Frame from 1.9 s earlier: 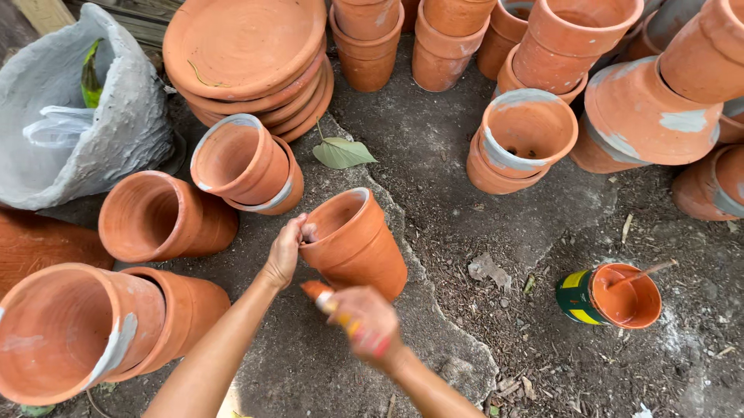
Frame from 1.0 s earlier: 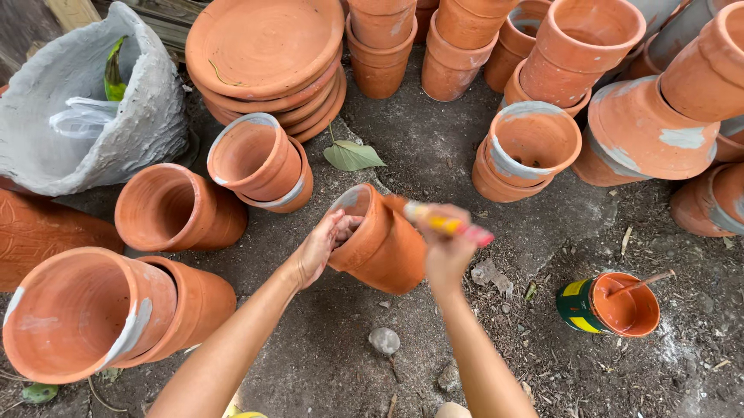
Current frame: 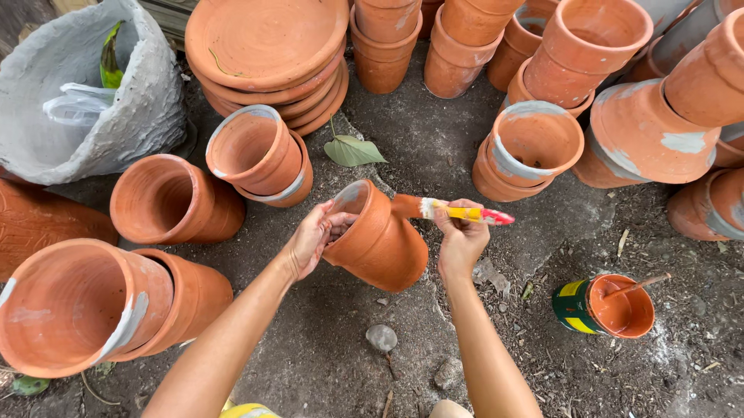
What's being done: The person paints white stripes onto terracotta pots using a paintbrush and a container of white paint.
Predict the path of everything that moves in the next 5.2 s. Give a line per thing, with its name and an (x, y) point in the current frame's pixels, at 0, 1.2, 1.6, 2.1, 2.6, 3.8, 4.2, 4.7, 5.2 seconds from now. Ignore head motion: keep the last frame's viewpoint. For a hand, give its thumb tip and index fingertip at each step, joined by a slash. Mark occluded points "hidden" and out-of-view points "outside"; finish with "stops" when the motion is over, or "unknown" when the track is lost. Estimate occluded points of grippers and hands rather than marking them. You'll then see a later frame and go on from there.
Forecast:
small terracotta pot: (374, 237) (370, 246) (377, 235) (344, 242) (353, 254) (366, 248) (363, 241) (371, 239) (369, 241)
paintbrush with yellow and red handle: (451, 211) (448, 233) (417, 319) (678, 310) (610, 302) (460, 208) (421, 262) (402, 299) (372, 329)
left hand: (328, 200)/(364, 221) (330, 212)/(350, 238) (356, 230)/(365, 222) (351, 267)/(357, 248) (354, 266)/(358, 249) (345, 197)/(362, 236) (336, 185)/(361, 220) (364, 208)/(373, 218) (361, 206)/(370, 205)
right hand: (434, 212)/(447, 208) (436, 231)/(445, 228) (407, 311)/(401, 312) (664, 302)/(683, 303) (601, 301)/(609, 303) (449, 201)/(461, 197) (394, 260)/(412, 250) (384, 293)/(383, 287) (368, 318)/(365, 312)

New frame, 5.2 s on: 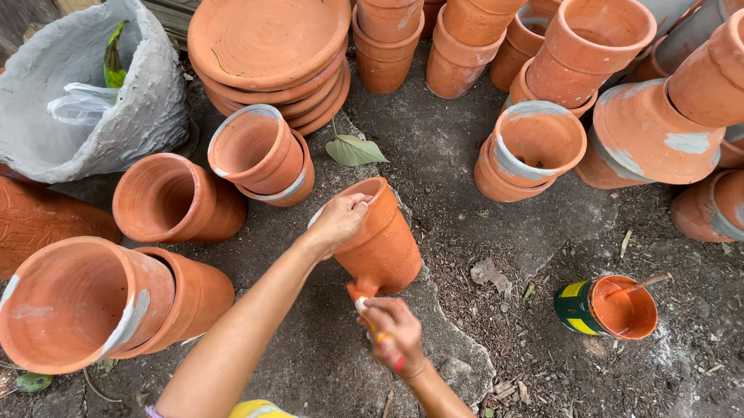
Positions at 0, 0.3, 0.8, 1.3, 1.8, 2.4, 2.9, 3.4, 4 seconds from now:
small terracotta pot: (373, 237) (371, 235) (381, 230) (381, 231) (386, 229) (386, 228) (385, 235) (384, 236) (379, 229)
paintbrush with yellow and red handle: (374, 325) (468, 241) (482, 260) (474, 267) (405, 282) (408, 270) (368, 315) (360, 318) (378, 326)
left hand: (366, 202)/(374, 201) (361, 201)/(369, 197) (379, 185)/(385, 185) (382, 191)/(384, 186) (385, 197)/(386, 200) (386, 197)/(390, 203) (352, 169)/(381, 204) (343, 169)/(359, 193) (362, 201)/(371, 190)
right hand: (370, 314)/(368, 308) (451, 237)/(462, 233) (465, 253)/(472, 246) (455, 258)/(465, 254) (392, 283)/(391, 275) (383, 274)/(386, 265) (369, 293)/(364, 294) (352, 307)/(350, 300) (375, 314)/(368, 305)

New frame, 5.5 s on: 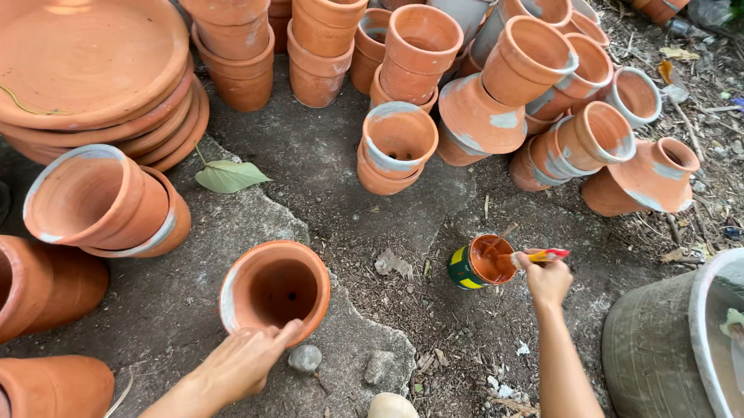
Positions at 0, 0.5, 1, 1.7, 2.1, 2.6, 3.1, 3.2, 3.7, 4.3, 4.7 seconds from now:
small terracotta pot: (277, 294) (301, 284) (301, 284) (299, 289) (292, 283) (328, 301) (330, 306) (332, 307) (341, 307) (343, 309) (346, 315)
paintbrush with yellow and red handle: (531, 258) (518, 267) (569, 303) (285, 256) (291, 284) (347, 283) (394, 285) (405, 287) (405, 309) (371, 294) (383, 302)
left hand: (259, 356)/(296, 316) outside unknown
right hand: (521, 255)/(529, 251) (506, 269)/(512, 262) (568, 286)/(574, 292) (282, 270)/(299, 262) (305, 289)/(293, 278) (337, 296)/(344, 288) (380, 299)/(381, 295) (394, 292)/(393, 290) (408, 313)/(389, 305) (362, 310)/(363, 307) (378, 313)/(379, 300)

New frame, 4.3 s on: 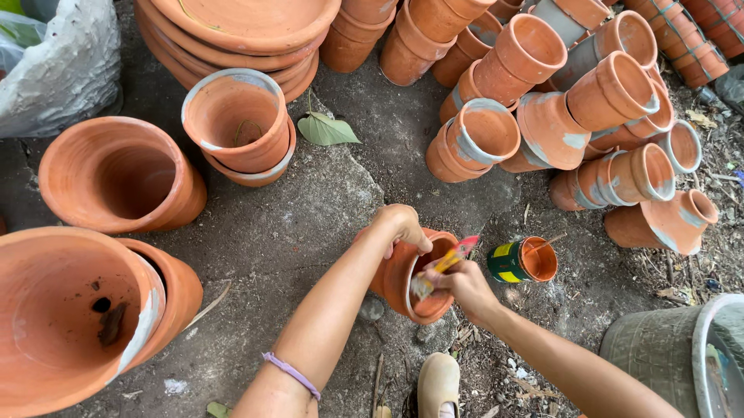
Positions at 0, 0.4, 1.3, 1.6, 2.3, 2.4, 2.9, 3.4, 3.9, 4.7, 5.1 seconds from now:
small terracotta pot: (412, 274) (415, 280) (394, 249) (380, 242) (382, 249) (381, 247) (378, 246) (389, 250) (363, 254) (355, 249) (396, 228)
paintbrush with yellow and red handle: (442, 265) (458, 272) (473, 211) (384, 261) (390, 272) (394, 251) (404, 245) (504, 261) (565, 265) (574, 279) (597, 273)
left hand: (421, 253)/(400, 239) (418, 258)/(400, 246) (390, 199)/(366, 212) (335, 162)/(331, 179) (329, 163)/(326, 195) (331, 163)/(327, 194) (337, 164)/(337, 197) (369, 171)/(368, 205) (331, 182)/(331, 202) (351, 290)/(331, 289) (385, 252)/(354, 232)
right hand: (432, 277)/(430, 275) (454, 280)/(452, 270) (458, 216)/(463, 206) (380, 275)/(376, 263) (383, 283)/(380, 274) (385, 269)/(383, 259) (397, 263)/(403, 258) (498, 273)/(490, 260) (560, 262)/(568, 262) (575, 273)/(577, 275) (598, 271)/(600, 271)

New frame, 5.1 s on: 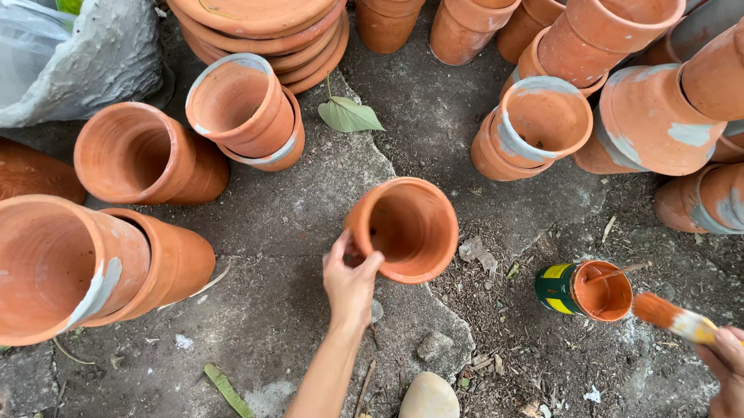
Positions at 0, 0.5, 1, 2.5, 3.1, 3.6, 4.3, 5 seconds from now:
small terracotta pot: (402, 230) (425, 240) (426, 236) (408, 218) (382, 196) (367, 206) stops
paintbrush with yellow and red handle: (695, 327) (478, 292) (464, 272) (468, 176) (408, 164) (379, 190) (409, 162) (368, 221)
left hand: (379, 256)/(353, 229) (426, 264)/(415, 214) (444, 254)/(425, 205) (374, 203)/(378, 174) (342, 183)/(337, 169) (285, 151)/(249, 99) (247, 119)/(248, 122) (264, 115)/(270, 130)
right hand: (697, 325)/(702, 326) (483, 309)/(469, 287) (464, 281)/(460, 266) (454, 188)/(452, 178) (400, 172)/(391, 162) (372, 205)/(368, 196) (397, 162)/(399, 159) (366, 229)/(360, 216)

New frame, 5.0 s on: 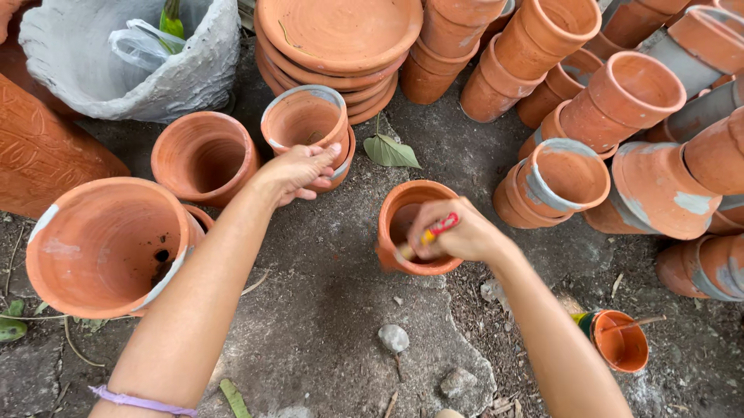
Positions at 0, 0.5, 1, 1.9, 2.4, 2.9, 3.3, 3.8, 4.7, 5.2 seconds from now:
small terracotta pot: (420, 228) (420, 227) (431, 245) (452, 266) (447, 266) (452, 258) (442, 251) (442, 248) (414, 243) (414, 243)
paintbrush with yellow and red handle: (423, 238) (615, 240) (681, 374) (639, 381) (526, 269) (513, 249) (480, 250) (439, 256) (505, 263) (402, 249)
left hand: (338, 144)/(332, 159) (380, 213)/(375, 218) (379, 240)/(377, 229) (404, 264)/(402, 243) (407, 265)/(401, 238) (430, 267)/(409, 243) (425, 264)/(402, 238) (415, 254)/(397, 237) (350, 208)/(340, 204) (320, 172)/(317, 168)
right hand: (421, 246)/(417, 233) (596, 253)/(608, 239) (666, 364)/(681, 368) (625, 375)/(637, 369) (518, 277)/(533, 266) (506, 256)/(514, 248) (480, 263)/(480, 252) (444, 259)/(439, 252) (495, 265)/(498, 257) (401, 275)/(396, 264)

